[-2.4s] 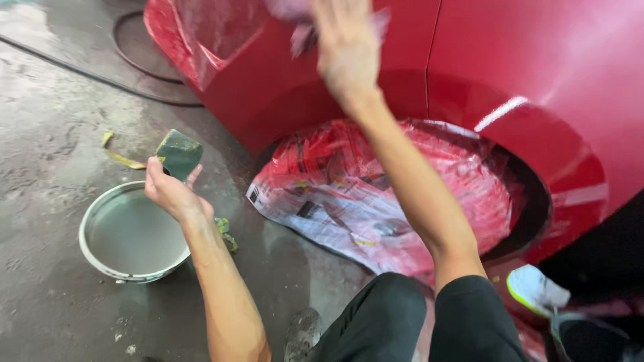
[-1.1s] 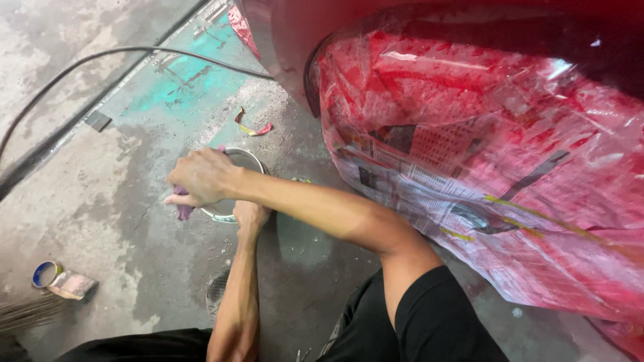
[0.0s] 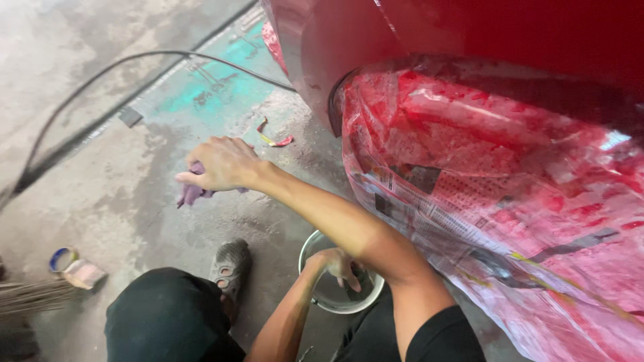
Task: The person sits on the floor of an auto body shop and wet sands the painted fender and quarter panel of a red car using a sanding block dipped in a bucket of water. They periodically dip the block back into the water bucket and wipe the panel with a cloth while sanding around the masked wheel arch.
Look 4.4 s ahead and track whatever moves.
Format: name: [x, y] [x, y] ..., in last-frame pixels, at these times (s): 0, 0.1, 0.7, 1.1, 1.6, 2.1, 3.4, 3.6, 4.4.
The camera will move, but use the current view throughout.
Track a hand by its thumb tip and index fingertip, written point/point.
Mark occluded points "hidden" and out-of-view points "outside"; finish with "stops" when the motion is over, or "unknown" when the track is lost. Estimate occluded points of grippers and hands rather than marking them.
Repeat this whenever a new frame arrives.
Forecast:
small white bucket: [340, 271] [340, 271] [340, 271] [340, 271] [362, 292] [370, 297] [409, 330] [407, 328] [416, 346]
dark sanding block with yellow edge: [353, 281] [357, 281] hidden hidden hidden hidden hidden hidden [432, 347]
purple cloth: [196, 185] [220, 190] [292, 210] [351, 223] [365, 227] [366, 243] [388, 281] [390, 281] [399, 302]
left hand: [368, 288]/[373, 273] [370, 287]/[375, 271] [367, 253]/[382, 252] [355, 215]/[389, 221] [378, 235]/[377, 223] [376, 262]/[369, 257] [397, 281]/[390, 274] [391, 282]/[393, 273] [409, 299]/[405, 284]
right hand: [183, 182]/[205, 176] [209, 185]/[232, 180] [284, 199]/[301, 201] [321, 228]/[372, 197] [386, 316]/[403, 340] [403, 327]/[411, 330] [395, 327]/[402, 317] [392, 314]/[394, 294] [429, 333]/[432, 336]

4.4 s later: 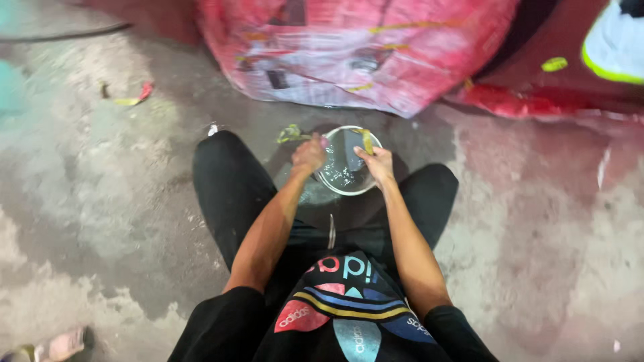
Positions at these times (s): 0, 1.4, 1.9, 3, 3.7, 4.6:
dark sanding block with yellow edge: [356, 149] [336, 159] [336, 152] [368, 152] [377, 131] [410, 128]
purple cloth: [322, 144] [319, 138] [320, 138] [335, 160] [343, 149] [385, 150]
left hand: [327, 135]/[318, 131] [325, 138]/[315, 133] [327, 137]/[316, 133] [354, 141]/[354, 144] [375, 136]/[370, 141] [377, 112]/[399, 118]
right hand: [350, 142]/[353, 144] [336, 165]/[347, 154] [353, 156]/[352, 145] [388, 128]/[387, 119] [387, 119]/[382, 128] [405, 132]/[388, 133]

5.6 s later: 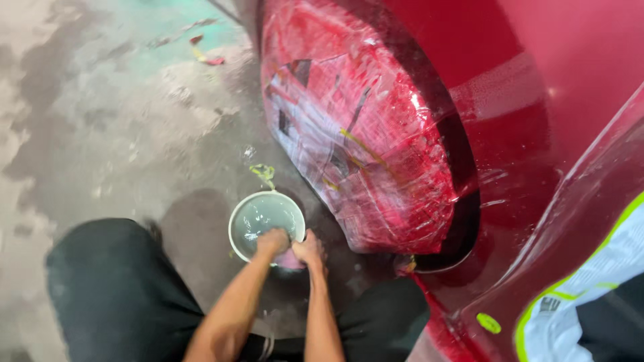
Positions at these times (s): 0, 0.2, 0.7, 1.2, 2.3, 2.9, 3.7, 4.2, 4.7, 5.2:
small white bucket: [267, 228] [269, 231] [285, 238] [289, 241] [286, 241] [301, 249] [290, 239] stops
dark sanding block with yellow edge: hidden hidden hidden hidden [324, 97] outside [323, 149] [331, 190] [332, 187] [287, 248]
purple cloth: [289, 259] [288, 263] [308, 261] [305, 262] [299, 262] hidden hidden hidden hidden [341, 234]
left hand: [281, 236]/[279, 232] [279, 247]/[278, 238] [302, 257]/[301, 252] [312, 245]/[311, 246] [314, 106]/[320, 109] outside [322, 124]/[337, 129] [334, 180]/[333, 173] [308, 184]/[323, 189] [293, 240]/[291, 240]
right hand: [291, 239]/[304, 230] [293, 245]/[302, 238] [316, 231]/[326, 229] [322, 232]/[329, 233] [320, 228]/[323, 231] [321, 228]/[327, 231] [324, 215]/[337, 215] [344, 194]/[345, 192] [313, 216]/[315, 202] [342, 211]/[346, 204]

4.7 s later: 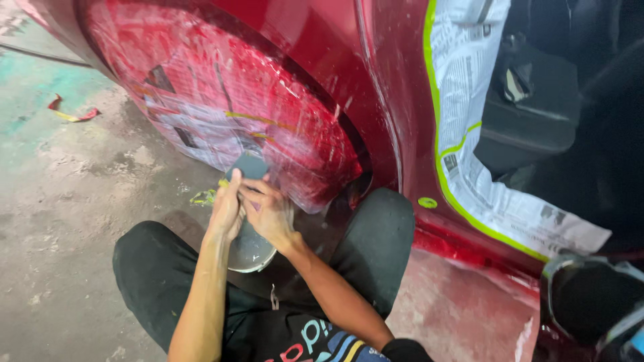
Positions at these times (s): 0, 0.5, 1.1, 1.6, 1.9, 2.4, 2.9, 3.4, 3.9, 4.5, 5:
dark sanding block with yellow edge: [250, 169] [252, 245] [248, 234] outside outside [271, 3] [306, 33] outside outside outside [273, 4]
purple cloth: hidden [268, 199] [433, 58] [437, 50] [438, 52] [448, 55] [451, 55] [448, 57] [444, 52] stops
left hand: [231, 179]/[248, 176] [253, 236]/[252, 237] [255, 218]/[259, 216] [250, 48]/[236, 6] [313, 23]/outside [313, 32]/outside [316, 38]/outside [305, 21]/outside [281, 2]/outside [278, 7]/outside [279, 4]/outside
right hand: [242, 199]/[237, 187] [258, 179]/[259, 173] outside outside outside outside/[480, 2] outside/[488, 2] outside/[486, 3] outside stops

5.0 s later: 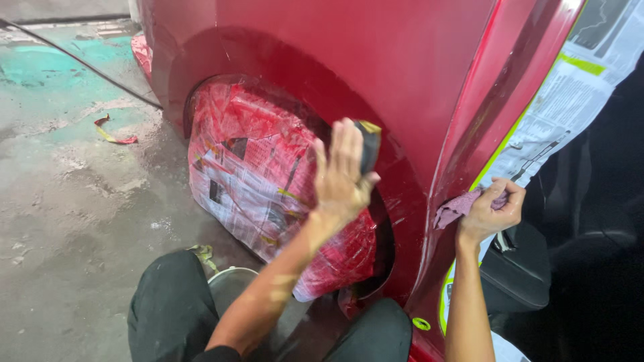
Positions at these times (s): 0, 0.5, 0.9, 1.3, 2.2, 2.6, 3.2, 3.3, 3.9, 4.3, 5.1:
dark sanding block with yellow edge: [366, 145] [327, 101] [316, 107] [317, 96] [311, 93] [325, 105] [272, 67] [299, 90] [270, 76] [252, 54] [238, 36]
purple cloth: [462, 206] [459, 202] [455, 204] [458, 207] [459, 209] [460, 211] [464, 210] [466, 210] [475, 210] [480, 212] [474, 213]
left hand: [371, 146]/[338, 106] [341, 108]/[305, 82] [331, 113]/[315, 90] [339, 125]/[327, 100] [328, 118]/[311, 88] [331, 132]/[318, 103] [288, 98]/[276, 70] [286, 95]/[276, 66] [268, 75]/[247, 52] [265, 73]/[246, 53] [251, 57]/[234, 33]
right hand: [501, 181]/[497, 184] [495, 180]/[492, 182] [495, 181]/[492, 184] [497, 182]/[493, 185] [498, 182]/[495, 188] [500, 182]/[497, 189] [503, 183]/[499, 189] [504, 185]/[499, 191] [510, 193]/[506, 196] stops

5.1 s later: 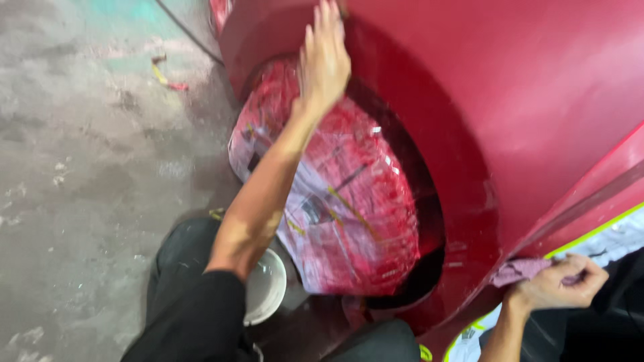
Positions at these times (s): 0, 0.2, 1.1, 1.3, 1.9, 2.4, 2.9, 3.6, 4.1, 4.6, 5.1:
dark sanding block with yellow edge: [340, 15] [382, 52] [415, 67] [353, 21] [346, 9] [344, 41] [347, 58] [427, 111] [421, 87] [460, 141] [474, 176]
left hand: [347, 42]/[337, 11] [365, 54]/[360, 22] [396, 71]/[388, 35] [374, 54]/[367, 23] [350, 41]/[345, 13] [337, 53]/[332, 24] [337, 59]/[334, 26] [410, 111]/[409, 79] [421, 127]/[413, 91] [448, 147]/[453, 118] [457, 180]/[462, 146]

